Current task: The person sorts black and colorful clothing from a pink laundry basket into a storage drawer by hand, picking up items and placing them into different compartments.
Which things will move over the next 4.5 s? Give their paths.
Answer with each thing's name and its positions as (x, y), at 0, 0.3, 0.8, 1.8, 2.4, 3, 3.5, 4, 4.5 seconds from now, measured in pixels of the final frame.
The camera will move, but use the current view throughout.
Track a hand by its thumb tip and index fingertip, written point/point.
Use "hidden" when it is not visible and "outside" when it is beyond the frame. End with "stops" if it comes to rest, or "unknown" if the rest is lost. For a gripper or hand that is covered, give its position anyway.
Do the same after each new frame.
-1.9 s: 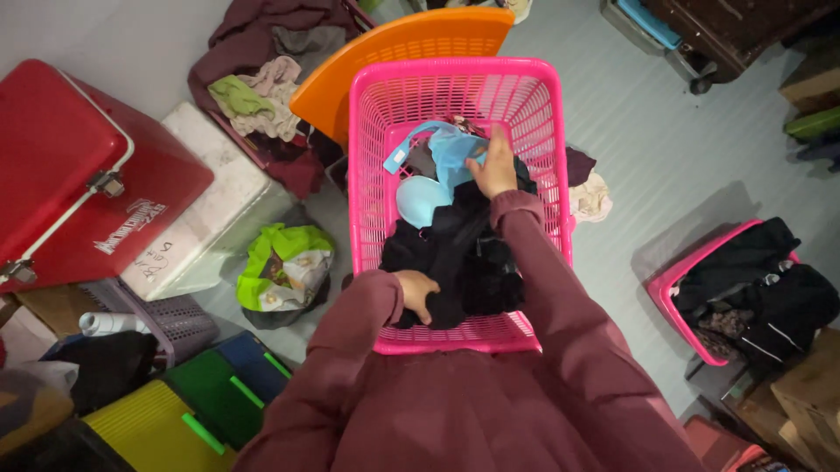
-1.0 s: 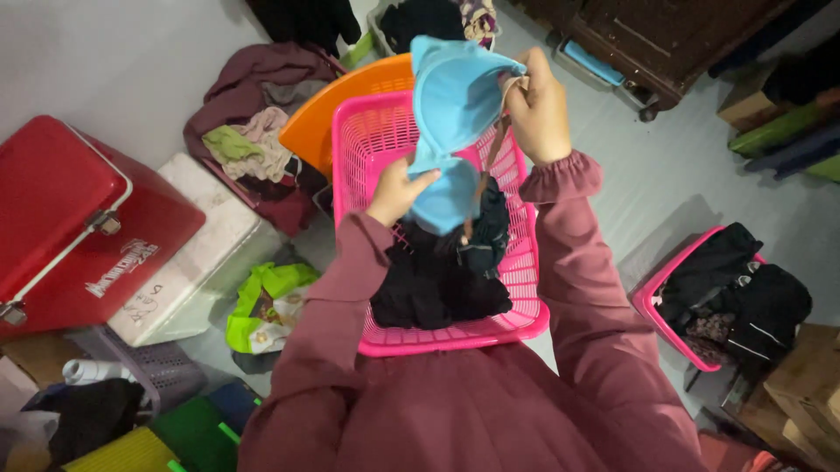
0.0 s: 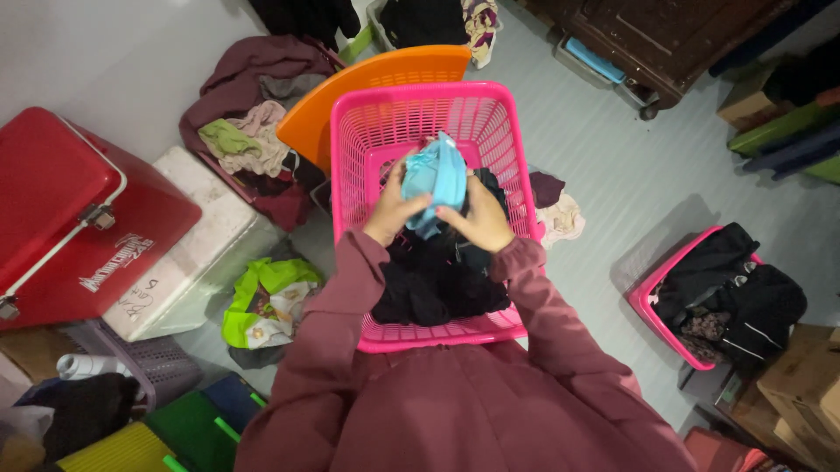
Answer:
large pink laundry basket: (434, 218) (434, 218) (434, 218) (434, 218) (434, 218) (434, 218) (425, 211) (425, 213) (300, 208)
light blue bra: (433, 181) (433, 200) (443, 205) (435, 188) (433, 169) (451, 213) (494, 168) (549, 166) (568, 183)
left hand: (428, 198)/(412, 154) (427, 209)/(426, 186) (432, 215)/(437, 200) (412, 192)/(410, 161) (418, 170)/(418, 148) (428, 223)/(462, 216) (385, 200)/(357, 162) (341, 218)/(334, 207) (223, 263)/(207, 247)
right hand: (444, 210)/(454, 179) (450, 208)/(448, 194) (467, 212)/(457, 204) (452, 207)/(452, 176) (446, 234)/(432, 213) (487, 189)/(452, 188) (514, 178)/(509, 154) (562, 186)/(565, 152) (576, 204)/(579, 177)

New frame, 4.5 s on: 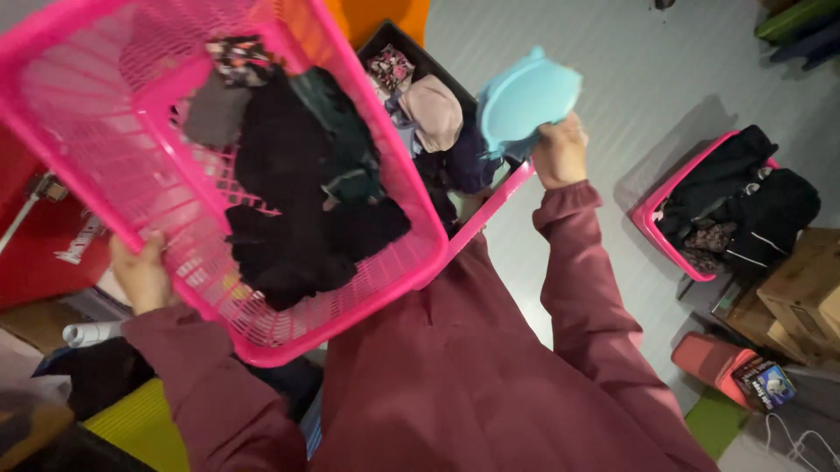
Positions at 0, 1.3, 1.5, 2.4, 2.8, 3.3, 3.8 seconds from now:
large pink laundry basket: (236, 164) (314, 163) (357, 151) (377, 148) (382, 147) (366, 151) (243, 184)
light blue bra: (528, 102) hidden hidden hidden hidden hidden (455, 191)
folded gray garment: (215, 113) (215, 113) (215, 113) (215, 113) (261, 53) (309, 42) (487, 224)
left hand: (157, 234)/(136, 219) (223, 221)/(201, 205) (264, 183)/(256, 174) (296, 160)/(258, 137) (299, 173)/(272, 159) (286, 190)/(277, 177) (150, 257)/(116, 241)
right hand: (538, 127)/(540, 94) (459, 157)/(465, 155) (496, 121)/(482, 132) (369, 139)/(363, 119) (363, 132)/(355, 110) (435, 88)/(438, 67) (505, 204)/(510, 183)

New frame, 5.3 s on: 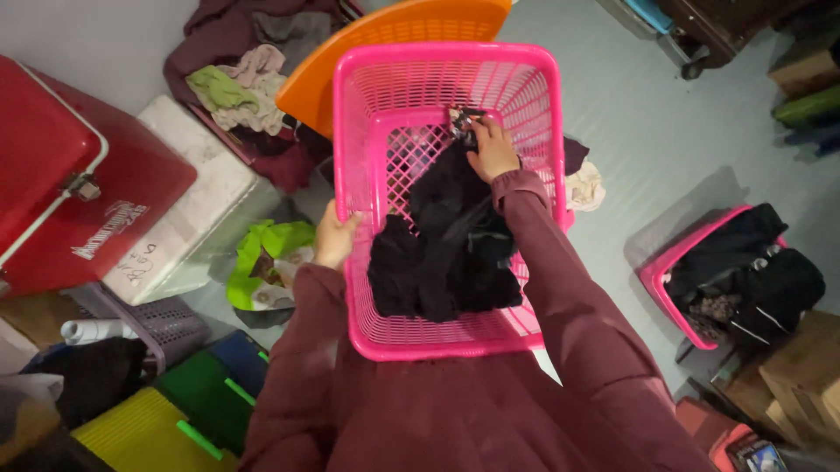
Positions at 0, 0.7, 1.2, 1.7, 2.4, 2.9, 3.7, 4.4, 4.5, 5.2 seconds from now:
large pink laundry basket: (450, 199) (436, 202) (258, 215) (139, 284) (197, 254) (368, 201) (458, 195) stops
rolled floral garment: (465, 125) (463, 102) (515, 84) (405, 132) (411, 139) hidden hidden hidden hidden hidden
black camisole: (442, 220) (442, 220) (442, 220) (442, 220) (442, 220) (442, 220) (442, 220) (454, 223) (462, 216) (584, 118)
left hand: (360, 213)/(353, 201) (343, 220)/(338, 210) (180, 307)/(158, 290) (112, 410)/(82, 405) (146, 374)/(125, 364) (276, 265)/(265, 252) (364, 203)/(350, 188) (441, 247)/(438, 222) (446, 255)/(441, 225) (533, 252)/(539, 196)
right hand: (471, 156)/(475, 123) (458, 124)/(474, 97) (514, 118)/(528, 78) (418, 146)/(408, 132) (432, 162)/(420, 132) (505, 209)/(498, 182) (567, 224)/(584, 197) (470, 236)/(464, 217) (489, 216)/(483, 187) (678, 111)/(650, 65)

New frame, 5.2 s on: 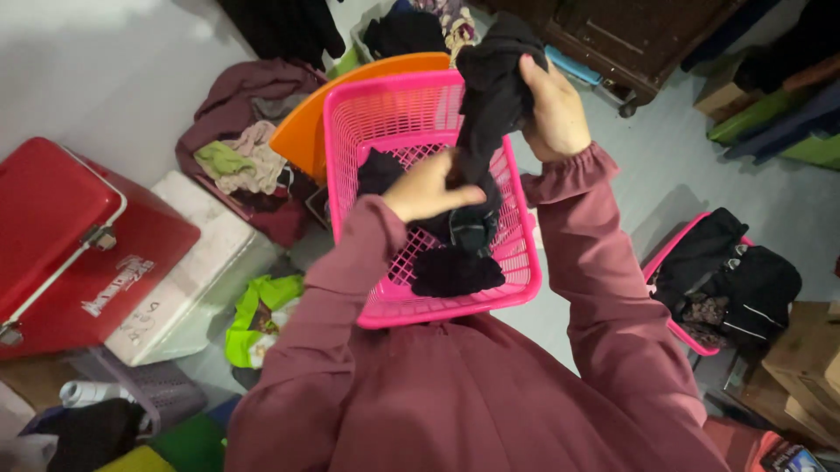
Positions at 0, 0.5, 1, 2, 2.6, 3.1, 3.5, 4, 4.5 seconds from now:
black camisole: (491, 94) (500, 99) (413, 199) (283, 195) (388, 110) (388, 43) (338, 29) (330, 40) (204, 84)
left hand: (473, 195)/(470, 153) (463, 199)/(455, 170) (414, 144)/(423, 141) (348, 117)/(353, 104) (401, 28)/(405, 40) (458, 50)/(459, 59) (439, 39)/(442, 30) outside (472, 216)/(478, 231)
right hand: (529, 61)/(509, 40) (539, 56)/(525, 25) (474, 165)/(468, 139) (512, 153)/(512, 150) (534, 98)/(531, 96) (493, 90)/(486, 97) (476, 77)/(484, 79) (551, 169)/(562, 162) (372, 192)/(375, 178)

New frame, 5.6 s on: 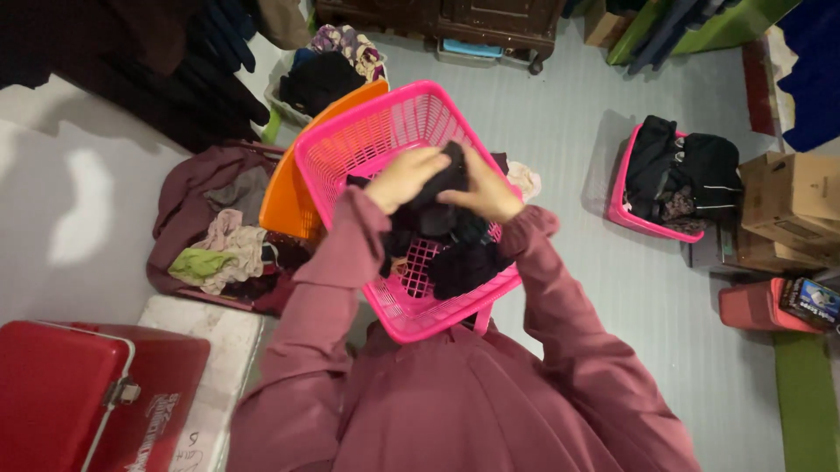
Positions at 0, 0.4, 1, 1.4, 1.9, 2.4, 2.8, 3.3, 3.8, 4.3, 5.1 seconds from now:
black camisole: (436, 197) (457, 181) (475, 232) (444, 173) (431, 143) (430, 119) (434, 118) (414, 96) (405, 213) (402, 220) (418, 165)
left hand: (445, 161)/(448, 160) (401, 202)/(400, 188) (447, 233)/(448, 236) (343, 171)/(334, 166) (346, 133)/(351, 126) (267, 96)/(267, 81) (253, 105)/(223, 76) (233, 114)/(225, 91) (317, 227)/(309, 224) (315, 242)/(322, 228) (296, 187)/(293, 179)
right hand: (448, 188)/(453, 148) (512, 116)/(505, 98) (552, 122)/(548, 121) (566, 122)/(558, 108) (599, 86)/(601, 79) (623, 42)/(630, 38) (631, 40)/(634, 20) (599, 57)/(604, 42) (485, 215)/(491, 209) (479, 264)/(483, 248) (541, 138)/(540, 131)

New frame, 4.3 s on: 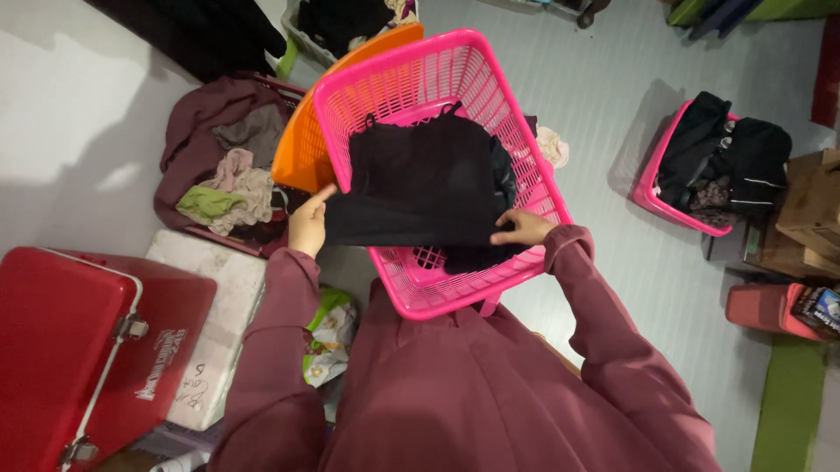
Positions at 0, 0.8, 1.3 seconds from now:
black camisole: (417, 186) (442, 131) (453, 191)
left hand: (324, 202)/(331, 188) (305, 144)/(302, 134) (322, 128)/(326, 116)
right hand: (494, 241)/(500, 224) (584, 112)/(585, 104) (603, 133)/(601, 136)

